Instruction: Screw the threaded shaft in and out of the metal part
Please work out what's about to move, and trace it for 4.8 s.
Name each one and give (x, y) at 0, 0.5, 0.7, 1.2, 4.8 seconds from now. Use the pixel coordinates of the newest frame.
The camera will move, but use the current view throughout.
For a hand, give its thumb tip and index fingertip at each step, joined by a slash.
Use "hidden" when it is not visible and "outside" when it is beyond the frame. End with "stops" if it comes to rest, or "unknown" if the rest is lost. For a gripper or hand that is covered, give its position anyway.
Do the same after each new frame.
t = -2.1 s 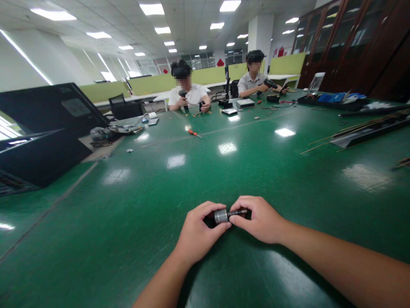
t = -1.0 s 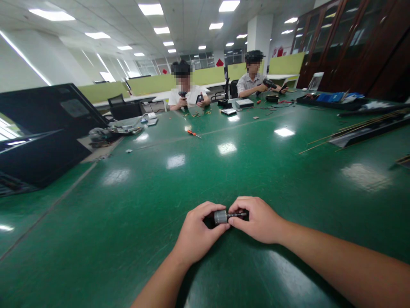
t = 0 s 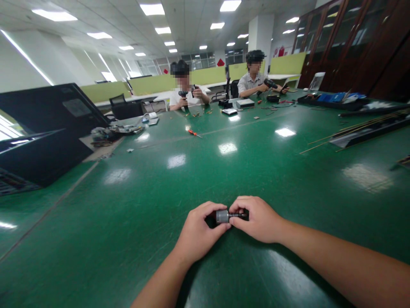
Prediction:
silver and black cylindrical metal part with threaded shaft: (224, 216) (223, 214) (218, 211) (216, 209) hidden
left hand: (229, 223)/(229, 211) (229, 220)/(227, 212) (224, 213)/(223, 211) (221, 212)/(219, 206) unknown
right hand: (232, 221)/(231, 219) (231, 216)/(229, 216) (230, 211)/(230, 214) (232, 209)/(231, 210) outside/(218, 304)

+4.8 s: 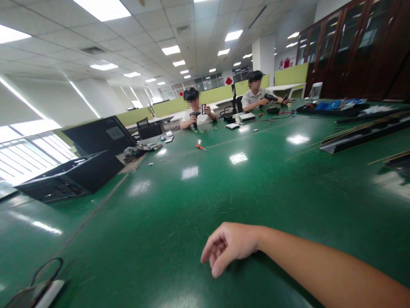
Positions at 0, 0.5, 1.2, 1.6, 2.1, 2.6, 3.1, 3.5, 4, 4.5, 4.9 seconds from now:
silver and black cylindrical metal part with threaded shaft: hidden hidden (195, 214) (214, 216) stops
right hand: (217, 288)/(203, 267) (216, 290)/(203, 268) (226, 220)/(216, 201) (226, 221)/(216, 204) (225, 219)/(219, 215) (222, 216)/(219, 214) (220, 216)/(219, 215) (221, 218)/(220, 216) stops

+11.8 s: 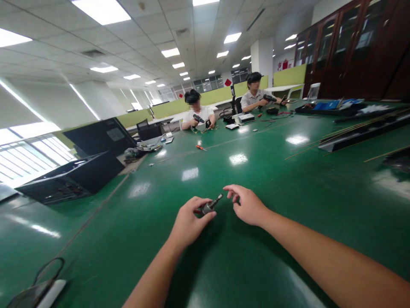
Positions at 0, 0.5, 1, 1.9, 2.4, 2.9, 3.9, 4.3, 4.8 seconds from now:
silver and black cylindrical metal part with threaded shaft: (208, 207) (216, 210) stops
left hand: (213, 213)/(214, 204) (218, 215)/(217, 206) (218, 216)/(218, 207) (219, 216)/(218, 207) (218, 217)/(217, 207) (218, 217)/(218, 208) stops
right hand: (235, 207)/(222, 192) (228, 215)/(223, 209) (225, 213)/(223, 212) (223, 212)/(224, 212) (224, 212)/(224, 212) (225, 213)/(224, 213) stops

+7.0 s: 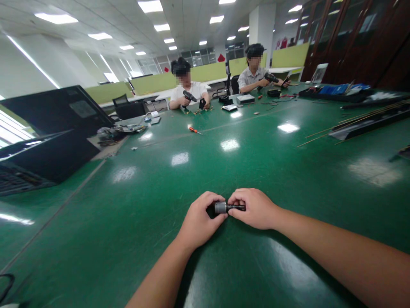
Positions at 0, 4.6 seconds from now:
silver and black cylindrical metal part with threaded shaft: (222, 208) (105, 291)
left hand: (223, 214)/(226, 204) (127, 289)/(115, 272)
right hand: (232, 212)/(230, 209) (228, 243)/(215, 225)

